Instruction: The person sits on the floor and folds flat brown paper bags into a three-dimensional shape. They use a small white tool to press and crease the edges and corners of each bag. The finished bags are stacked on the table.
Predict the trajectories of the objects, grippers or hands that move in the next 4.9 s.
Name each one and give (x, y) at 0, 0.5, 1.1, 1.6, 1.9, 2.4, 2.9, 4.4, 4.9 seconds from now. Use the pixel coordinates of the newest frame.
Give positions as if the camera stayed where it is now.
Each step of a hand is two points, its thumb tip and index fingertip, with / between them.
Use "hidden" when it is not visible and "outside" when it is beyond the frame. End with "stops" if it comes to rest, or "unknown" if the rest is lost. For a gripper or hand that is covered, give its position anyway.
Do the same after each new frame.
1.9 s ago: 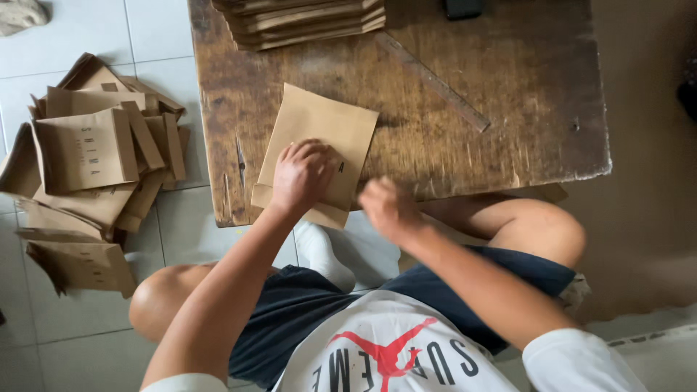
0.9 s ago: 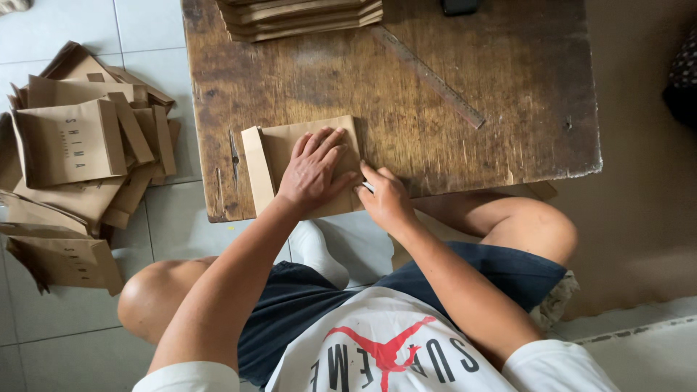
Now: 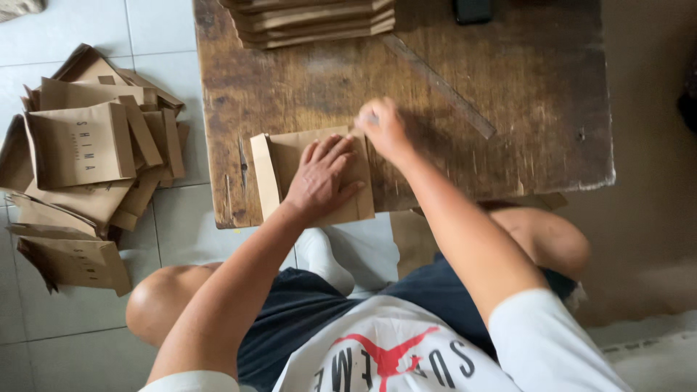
brown SHIMA paper bag: (313, 177) (304, 165) (273, 176) (120, 188) stops
brown SHIMA paper bag: hidden hidden hidden outside outside (339, 39) (312, 163) (316, 167) (310, 155)
small white creasing tool: (368, 118) (351, 141) (331, 170) (190, 170) (328, 100) (415, 141) (379, 167) (382, 149) hidden
left hand: (360, 187)/(354, 155) (358, 201)/(350, 139) (327, 202)/(329, 163) (170, 138)/(137, 103) (280, 20)/outside (323, 115)/(331, 110) (350, 181)/(355, 162) (372, 185)/(365, 140) (366, 177)/(359, 128)
right hand: (358, 121)/(363, 116) (373, 176)/(369, 177) (332, 173)/(334, 168) (191, 180)/(195, 172) (314, 108)/(319, 103) (398, 143)/(400, 135) (378, 170)/(372, 153) (377, 150)/(380, 145) (383, 170)/(379, 169)

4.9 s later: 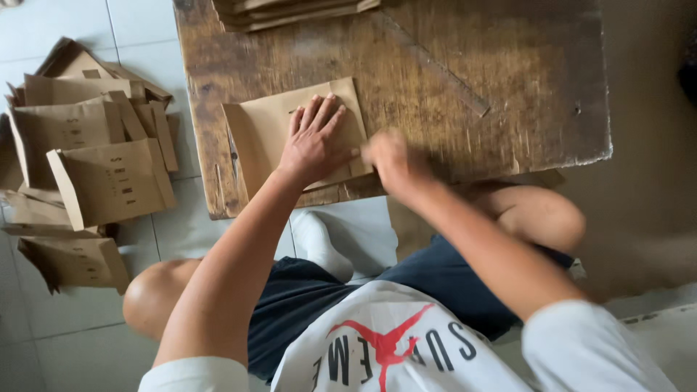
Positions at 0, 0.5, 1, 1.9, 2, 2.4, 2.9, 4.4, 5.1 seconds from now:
brown SHIMA paper bag: (297, 139) (316, 142) (312, 142) (303, 159) (302, 158) (302, 157) (302, 158) (92, 199) (92, 199)
small white creasing tool: hidden hidden hidden (369, 171) (368, 172) (372, 156) (351, 84) (350, 120) (373, 103)
left hand: (355, 159)/(346, 110) (349, 180)/(350, 176) (336, 172)/(331, 143) (340, 158)/(342, 140) (346, 162)/(342, 137) (351, 168)/(339, 136) (348, 172)/(338, 139) outside (281, 11)/(288, 12)
right hand: (372, 153)/(369, 151) (367, 188)/(365, 188) (362, 112)/(364, 108) (359, 170)/(359, 149) (358, 173)/(360, 150) (364, 163)/(367, 150) (343, 96)/(347, 91) (338, 118)/(346, 118) (361, 107)/(366, 104)

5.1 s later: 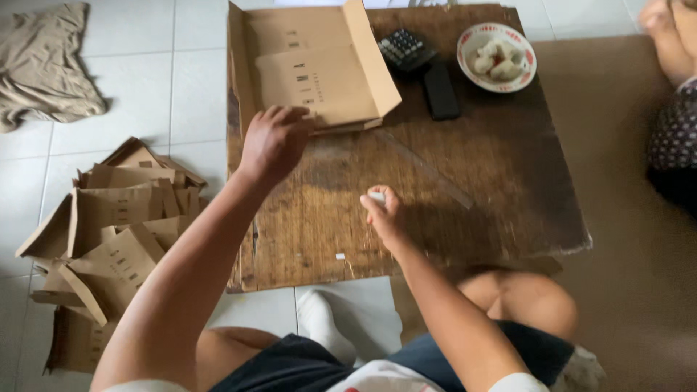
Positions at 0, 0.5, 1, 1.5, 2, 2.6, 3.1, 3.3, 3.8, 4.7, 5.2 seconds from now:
brown SHIMA paper bag: (321, 85) (318, 229) (315, 232) (321, 230) (316, 237) (316, 239) (308, 220) (311, 224) (329, 230) (319, 235) (315, 241)
small white creasing tool: (376, 197) (388, 232) (377, 256) (379, 254) (377, 247) (372, 220) (377, 251) (380, 264) (360, 198) (379, 227) (370, 249)
left hand: (307, 133)/(313, 134) (334, 259)/(330, 255) (361, 249)/(359, 218) (353, 237)/(356, 214) (363, 249)/(359, 217) (358, 269)/(357, 219) (355, 252)/(350, 199) (361, 260)/(359, 220) (356, 284)/(346, 278) (348, 242)/(349, 226) (352, 245)/(348, 220)
right hand: (365, 200)/(370, 198) (380, 234)/(379, 217) (366, 267)/(374, 236) (364, 266)/(373, 232) (369, 249)/(371, 226) (364, 219)/(367, 218) (371, 243)/(371, 248) (384, 265)/(380, 265) (359, 201)/(362, 199) (378, 232)/(372, 218) (365, 252)/(363, 230)

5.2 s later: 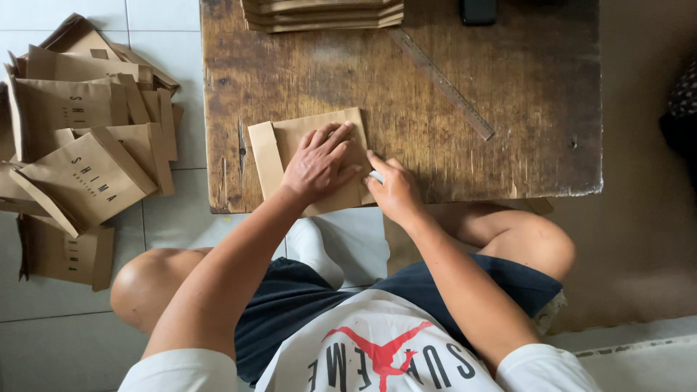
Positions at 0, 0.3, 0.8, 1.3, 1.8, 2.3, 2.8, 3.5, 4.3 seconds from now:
brown SHIMA paper bag: (311, 163) (311, 162) (313, 166) (305, 153) (277, 158) (112, 180) stops
brown SHIMA paper bag: hidden hidden hidden hidden hidden outside outside (314, 156) (315, 155)
small white creasing tool: (375, 176) (375, 176) (377, 138) (363, 157) (348, 175) (206, 164) (388, 149) (387, 160) (389, 182)
left hand: (356, 170)/(353, 142) (356, 172)/(351, 143) (360, 180)/(353, 141) (358, 187)/(351, 131) (335, 184)/(346, 161) (197, 92)/(194, 79) outside (337, 181)/(334, 166) (369, 189)/(370, 139)
right hand: (368, 180)/(368, 154) (368, 181)/(368, 154) (367, 140)/(367, 133) (372, 156)/(364, 159) (345, 176)/(344, 171) (207, 164)/(206, 161) (388, 140)/(384, 142) (378, 163)/(376, 144) (376, 191)/(383, 163)

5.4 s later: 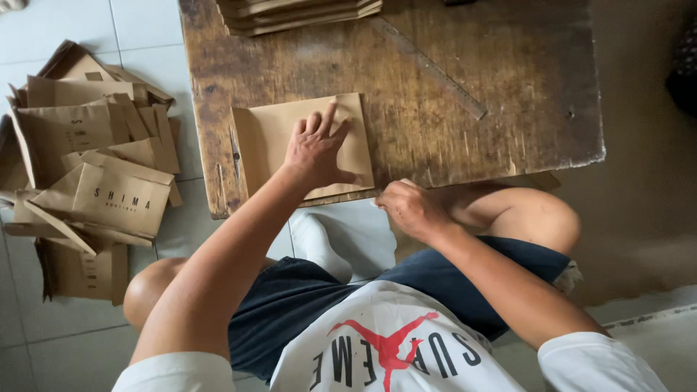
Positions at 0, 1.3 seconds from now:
left hand: (356, 187)/(352, 123) (341, 170)/(337, 150)
right hand: (378, 201)/(379, 204) (390, 154)/(393, 154)

